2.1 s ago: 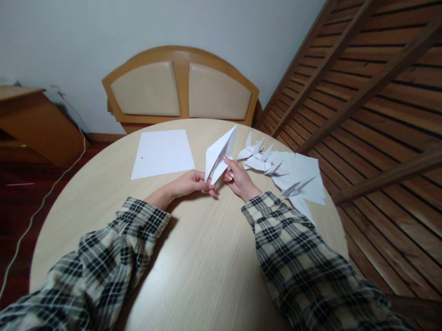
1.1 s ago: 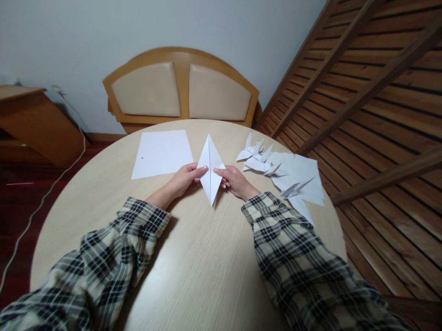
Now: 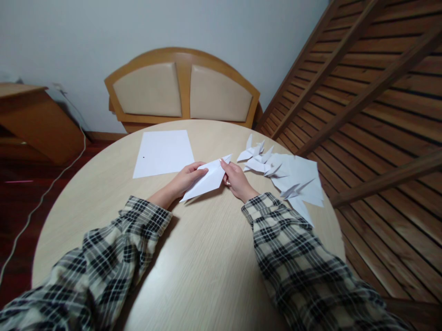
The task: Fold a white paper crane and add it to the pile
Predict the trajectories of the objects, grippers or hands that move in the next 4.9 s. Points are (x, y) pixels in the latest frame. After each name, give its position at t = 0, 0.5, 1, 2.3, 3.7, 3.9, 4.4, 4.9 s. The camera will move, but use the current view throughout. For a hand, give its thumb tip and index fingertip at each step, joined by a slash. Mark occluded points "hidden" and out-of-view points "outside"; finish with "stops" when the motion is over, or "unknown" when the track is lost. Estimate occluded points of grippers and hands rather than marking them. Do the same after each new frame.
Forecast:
partly folded white paper crane: (208, 178) (214, 159) (204, 164) stops
left hand: (209, 172)/(210, 170) (205, 170)/(211, 166) (203, 162)/(206, 160) (203, 163)/(204, 161) (206, 165)/(209, 165) stops
right hand: (220, 160)/(221, 170) (236, 152)/(233, 163) (219, 162)/(218, 169) (203, 182)/(202, 175) (206, 176)/(207, 176) stops

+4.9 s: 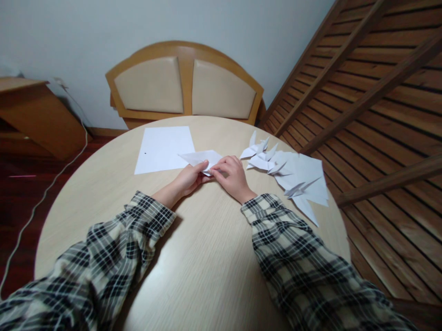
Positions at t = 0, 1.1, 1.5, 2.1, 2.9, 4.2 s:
right hand: (210, 170)/(211, 171) (215, 165)/(217, 169) (217, 165)/(218, 168) (217, 165)/(219, 170) (224, 153)/(226, 158) (217, 157)/(214, 174)

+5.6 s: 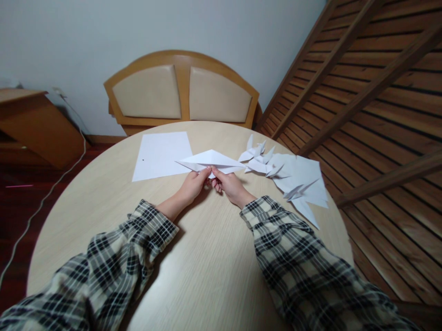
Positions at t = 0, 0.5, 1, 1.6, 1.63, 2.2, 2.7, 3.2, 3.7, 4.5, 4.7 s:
partly folded white paper crane: (211, 162) (211, 160) (213, 161) (212, 164) (212, 164) (210, 162) (210, 162) (210, 161) (211, 160) (199, 161) (209, 172)
left hand: (211, 167)/(213, 182) (206, 163)/(205, 180) (202, 159)/(203, 181) (210, 166)/(207, 182) (211, 166)/(208, 182) (208, 165)/(206, 180) (208, 165)/(206, 179) (209, 164)/(207, 180) (213, 167)/(214, 175) (193, 166)/(195, 163) (200, 172)/(202, 170)
right hand: (211, 166)/(211, 179) (212, 165)/(211, 176) (213, 164)/(214, 175) (210, 170)/(210, 180) (210, 170)/(210, 180) (219, 160)/(216, 177) (223, 158)/(215, 177) (219, 160)/(215, 178) (215, 163)/(215, 183) (233, 153)/(213, 161) (225, 157)/(212, 165)

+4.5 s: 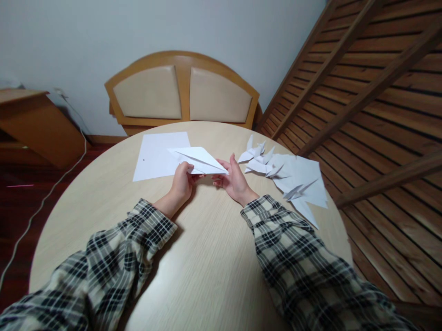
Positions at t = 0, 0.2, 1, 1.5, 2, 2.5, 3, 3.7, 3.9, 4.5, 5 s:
partly folded white paper crane: (199, 161) (209, 172) (216, 157) (204, 163) (201, 165) (204, 166) stops
left hand: (193, 166)/(195, 163) (200, 172)/(202, 170) (214, 178)/(216, 171) (197, 158)/(202, 163) (194, 159)/(198, 160) (200, 160)/(202, 162) (200, 160)/(204, 162) (198, 159)/(202, 161) (197, 159)/(201, 161) (202, 160)/(203, 161) (202, 162)/(203, 162)
right hand: (233, 153)/(212, 161) (225, 157)/(212, 165) (220, 163)/(222, 163) (205, 173)/(205, 177) (205, 180)/(203, 175) (204, 182)/(203, 174) (204, 182)/(204, 174) (207, 175)/(207, 175) (208, 175)/(208, 175) (207, 177)/(206, 176) (208, 177)/(205, 178)

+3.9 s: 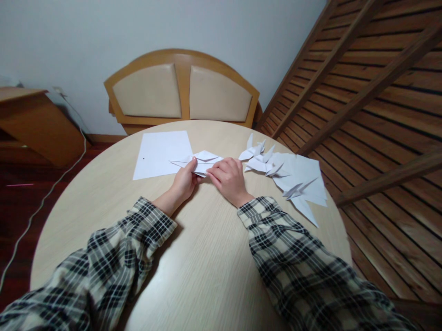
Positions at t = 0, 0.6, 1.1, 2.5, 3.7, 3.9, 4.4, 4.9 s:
left hand: (197, 157)/(201, 159) (201, 158)/(203, 159) (202, 160)/(203, 160) (203, 160)/(205, 159) (203, 160)/(207, 160) (209, 163)/(211, 161) (212, 168)/(213, 164) (210, 168)/(208, 170)
right hand: (207, 174)/(207, 173) (207, 175)/(206, 175) (208, 176)/(205, 176) (211, 167)/(213, 170) stops

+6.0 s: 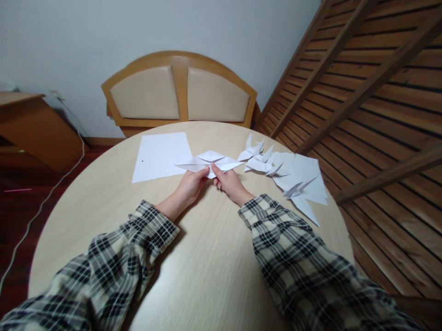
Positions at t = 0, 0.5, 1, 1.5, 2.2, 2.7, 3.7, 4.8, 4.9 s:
left hand: (212, 168)/(213, 168) (213, 168)/(214, 169) (211, 165)/(210, 178) (210, 163)/(207, 181) (210, 165)/(207, 183) (209, 165)/(207, 183) (202, 159)/(206, 161) (200, 159)/(202, 161) (199, 159)/(201, 161)
right hand: (211, 164)/(211, 178) (213, 163)/(214, 182) (217, 161)/(218, 181) (218, 160)/(219, 181) (222, 158)/(219, 182) (226, 156)/(218, 179) (206, 173)/(209, 179) (211, 168)/(212, 185) (210, 167)/(211, 185)

